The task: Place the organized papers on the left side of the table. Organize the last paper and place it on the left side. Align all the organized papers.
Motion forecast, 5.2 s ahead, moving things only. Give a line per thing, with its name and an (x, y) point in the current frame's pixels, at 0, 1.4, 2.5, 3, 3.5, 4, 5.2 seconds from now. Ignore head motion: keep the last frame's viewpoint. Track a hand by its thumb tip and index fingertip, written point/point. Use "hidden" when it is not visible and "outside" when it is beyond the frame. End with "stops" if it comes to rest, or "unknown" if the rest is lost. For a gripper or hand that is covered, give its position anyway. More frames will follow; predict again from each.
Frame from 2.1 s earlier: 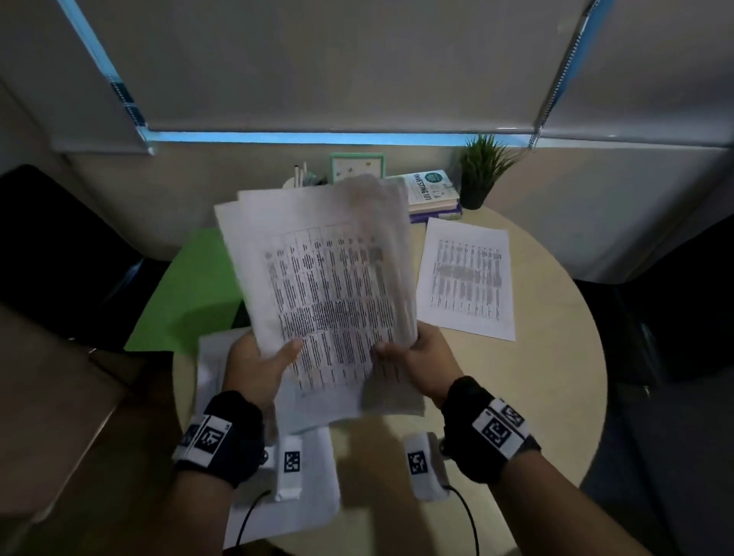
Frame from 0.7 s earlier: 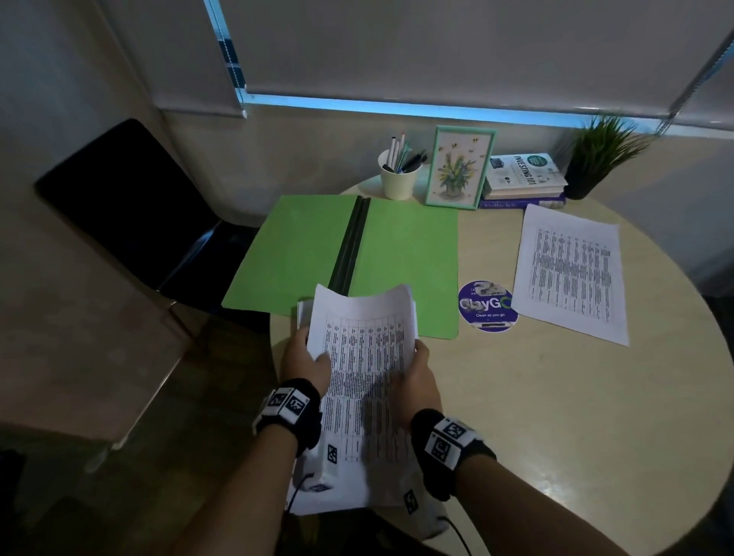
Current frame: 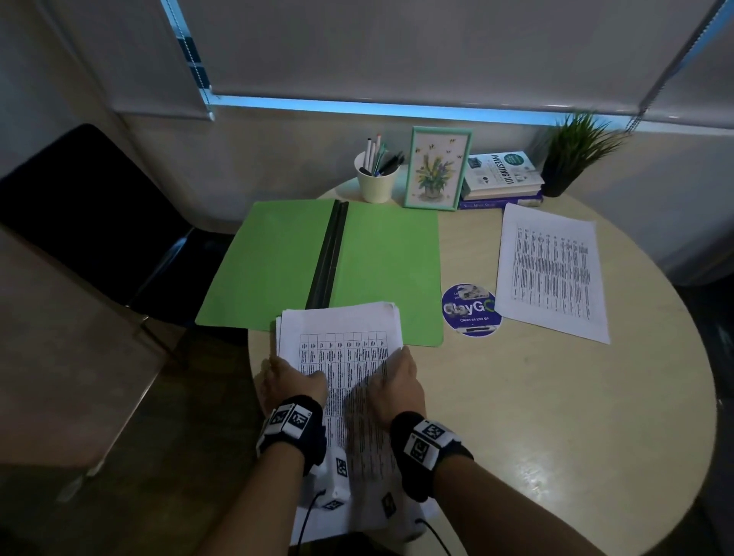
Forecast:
stack of printed papers: (344, 395) (341, 408) (341, 408) (344, 412) (363, 423) (374, 424) (576, 249)
single printed sheet: (552, 272) (549, 269) (349, 403) (343, 407) hidden hidden hidden
left hand: (313, 375)/(268, 357) (528, 315)/(510, 313) (305, 423)/(284, 425) (300, 394)/(260, 370) (330, 403)/(294, 399) (336, 391)/(308, 387) (541, 247)/(529, 231)
right hand: (382, 374)/(398, 354) (593, 364)/(598, 346) (392, 401)/(391, 391) (395, 392)/(426, 373) (388, 399)/(424, 394) (404, 394)/(420, 392) (643, 260)/(652, 249)

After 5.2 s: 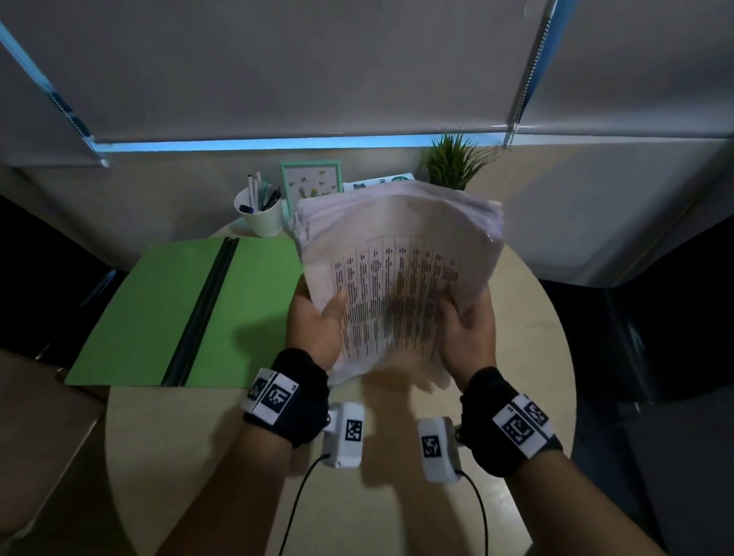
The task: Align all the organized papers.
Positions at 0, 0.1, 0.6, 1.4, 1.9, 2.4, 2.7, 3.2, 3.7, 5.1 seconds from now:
stack of printed papers: (396, 284) (396, 279) (390, 292) (379, 326) (360, 328) (394, 330) (396, 319) (390, 355) (387, 349) (348, 305)
left hand: (340, 289)/(334, 273) (333, 291)/(327, 273) (323, 301)/(307, 278) (322, 333)/(318, 321) (331, 309)/(322, 187) (311, 288)/(309, 268) (303, 287)/(301, 277) (320, 365)/(305, 362) (319, 367)/(305, 361) (309, 311)/(309, 310)
right hand: (443, 294)/(451, 283) (447, 295)/(455, 277) (437, 318)/(448, 297) (431, 360)/(430, 342) (425, 340)/(412, 323) (475, 322)/(581, 277) (484, 319)/(489, 299) (461, 364)/(463, 355) (457, 366)/(460, 357) (430, 261)/(431, 235)

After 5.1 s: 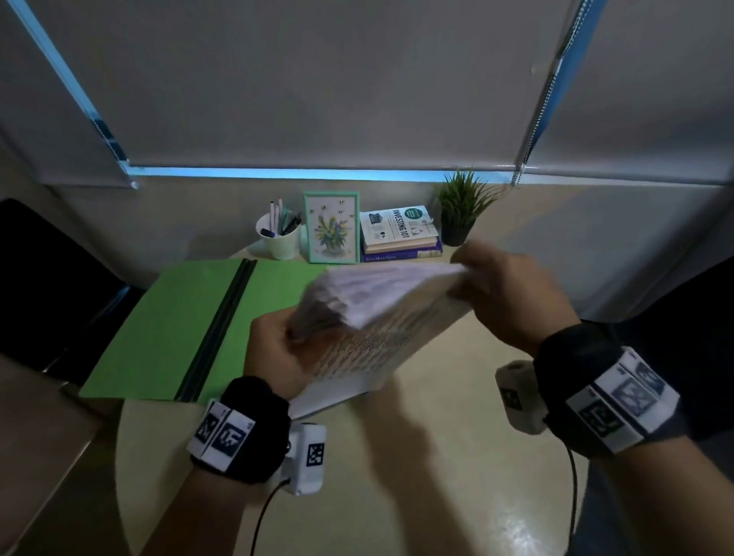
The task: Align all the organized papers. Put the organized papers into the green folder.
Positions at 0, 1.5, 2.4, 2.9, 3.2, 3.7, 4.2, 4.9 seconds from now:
stack of printed papers: (373, 327) (394, 399) (432, 410) (399, 412) stops
green folder: (218, 329) (218, 324) (324, 407) (327, 411) (327, 411) (327, 411) (322, 416) (326, 459)
left hand: (337, 331)/(340, 329) (283, 378)/(277, 357) (295, 440)/(276, 414) (303, 449)/(281, 426) (302, 452)/(281, 428) (298, 442)/(270, 417) (242, 447)/(171, 429) (330, 436)/(320, 431)
right hand: (454, 288)/(455, 264) (421, 392)/(417, 376) (460, 400)/(450, 383) (419, 403)/(428, 399) (414, 402)/(428, 391) (438, 382)/(459, 373) (417, 416)/(439, 402) (459, 417)/(472, 406)

